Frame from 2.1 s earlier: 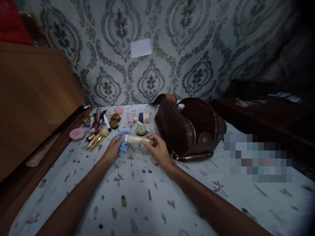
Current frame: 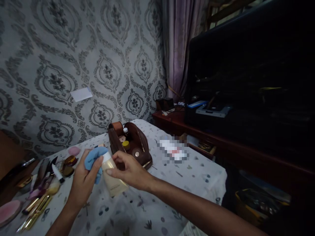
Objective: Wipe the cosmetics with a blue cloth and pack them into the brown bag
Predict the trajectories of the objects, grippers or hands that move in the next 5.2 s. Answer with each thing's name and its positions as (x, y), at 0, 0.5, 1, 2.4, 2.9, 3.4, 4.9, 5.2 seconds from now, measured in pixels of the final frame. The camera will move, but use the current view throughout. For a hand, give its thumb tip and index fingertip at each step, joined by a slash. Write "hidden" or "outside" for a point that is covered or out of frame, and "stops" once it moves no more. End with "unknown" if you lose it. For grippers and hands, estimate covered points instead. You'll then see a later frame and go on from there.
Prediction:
blue cloth: (94, 161) (103, 159) (123, 169) (124, 170) (124, 170) (124, 170) (120, 176) (93, 170)
beige tube with white cap: (113, 176) (120, 155) (128, 129) hidden hidden hidden (124, 136) (124, 136)
left hand: (101, 154)/(100, 154) (102, 151)/(106, 157) (124, 166)/(126, 162) (122, 167)/(124, 166) (123, 168)/(124, 167) (123, 169)/(125, 167) (118, 175)/(120, 170) (92, 171)/(93, 166)
right hand: (106, 172)/(109, 164) (118, 153)/(117, 136) (129, 130)/(125, 116) (125, 129)/(123, 129) unknown

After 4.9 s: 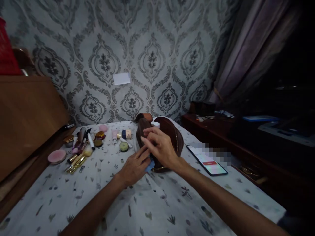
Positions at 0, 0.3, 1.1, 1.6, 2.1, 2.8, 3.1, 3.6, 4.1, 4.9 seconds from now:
blue cloth: (150, 166) (123, 151) (114, 142) (115, 146) (121, 146) (109, 138) (105, 135) (106, 142) (111, 154) (114, 166)
red jar with gold lid: (100, 136) (100, 136) (100, 136) (100, 136) (100, 136) (105, 138) (107, 140) (110, 145) (114, 156) (121, 168)
left hand: (148, 164)/(151, 160) (122, 151)/(123, 147) (115, 143)/(114, 138) (114, 146)/(116, 139) (124, 147)/(124, 140) (104, 132)/(103, 131) (105, 128)/(104, 128) (108, 135)/(108, 139) (114, 144)/(112, 149) (120, 154)/(119, 156)
right hand: (144, 138)/(148, 146) (131, 158)/(127, 158) (126, 165)/(122, 163) (126, 165)/(122, 164) (126, 165)/(122, 165) (126, 165)/(122, 165) (126, 165)/(122, 164) (126, 165)/(122, 164) (125, 165)/(122, 164) (115, 179)/(118, 163)

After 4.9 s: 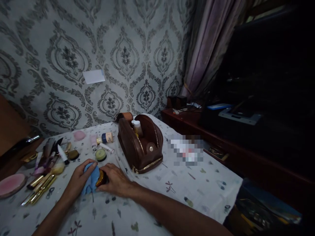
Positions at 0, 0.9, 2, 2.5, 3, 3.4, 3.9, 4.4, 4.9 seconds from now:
blue cloth: (91, 179) (88, 177) (96, 172) (97, 173) (95, 174) (93, 175) (93, 173) (96, 178) (96, 179)
red jar with gold lid: (101, 178) (101, 175) (102, 168) (104, 168) (104, 168) (102, 170) (101, 167) (103, 170) (103, 172)
left hand: (97, 164)/(98, 165) (90, 159)/(95, 159) (104, 174)/(103, 159) (105, 175)/(104, 159) (104, 173)/(104, 160) (97, 168)/(101, 163) (104, 173)/(101, 160) (101, 170)/(103, 163) (98, 171)/(103, 162)
right hand: (94, 194)/(97, 173) (95, 187)/(98, 171) (104, 165)/(105, 161) (105, 163)/(104, 161) (106, 161)/(106, 160) (103, 165)/(104, 164) (104, 162)/(105, 166) (103, 165)/(105, 164) (102, 168)/(103, 165)

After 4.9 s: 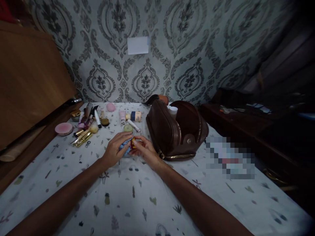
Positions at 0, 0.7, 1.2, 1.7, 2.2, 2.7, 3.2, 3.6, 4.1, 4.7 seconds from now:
blue cloth: (126, 148) (137, 142) (127, 140) (125, 150) (163, 142) (172, 138) (170, 139) stops
red jar with gold lid: (133, 145) (138, 134) (136, 139) (133, 137) (185, 112) (190, 120) (180, 120) hidden hidden hidden
left hand: (129, 143)/(134, 137) (132, 150)/(142, 143) (132, 145)/(129, 126) (134, 142)/(131, 133) (171, 137)/(171, 131) (169, 139)/(181, 132) (165, 139)/(180, 132) stops
right hand: (134, 141)/(133, 139) (143, 131)/(137, 136) (141, 136)/(136, 136) (136, 142)/(135, 128) (188, 122)/(188, 102) (194, 124)/(194, 111) (179, 126)/(179, 118) (175, 132)/(171, 127) (172, 132)/(170, 128) (170, 131)/(170, 128)

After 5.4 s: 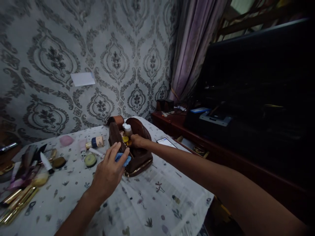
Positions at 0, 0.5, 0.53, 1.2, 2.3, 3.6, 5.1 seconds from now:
blue cloth: (123, 159) (123, 159) (123, 159) (85, 170) (78, 179) (79, 193) (68, 179)
pink tube with silver cap: (83, 147) (83, 147) (83, 147) (83, 147) (83, 147) (74, 170) (82, 174)
left hand: (119, 160)/(128, 149) (118, 161)/(128, 149) (118, 161)/(128, 149) (85, 163)/(89, 155) (74, 176)/(80, 172) (85, 177)/(83, 176) (66, 173)/(71, 167)

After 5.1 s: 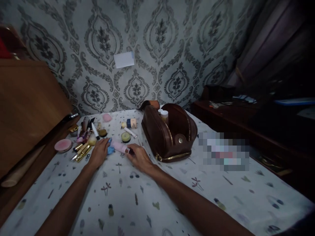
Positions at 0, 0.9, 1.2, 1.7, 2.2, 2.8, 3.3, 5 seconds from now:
blue cloth: (110, 148) (109, 155) (106, 151) (112, 148) (110, 155) (118, 162) (111, 159) (108, 151)
pink tube with silver cap: (121, 147) (117, 149) (117, 149) (118, 150) (117, 151) (120, 153) (116, 154) (111, 144)
left hand: (109, 143)/(111, 139) (109, 143)/(109, 146) (107, 141)/(107, 146) (112, 143)/(114, 139) (111, 144)/(111, 148) (119, 148)/(117, 152) (111, 144)/(109, 149) (98, 136)/(104, 141)
right hand: (127, 153)/(126, 150) (124, 155)/(121, 148) (123, 155)/(124, 148) (122, 154)/(123, 148) (121, 154)/(122, 149) (119, 159)/(123, 151) (120, 157)/(124, 151) (120, 151)/(121, 146)

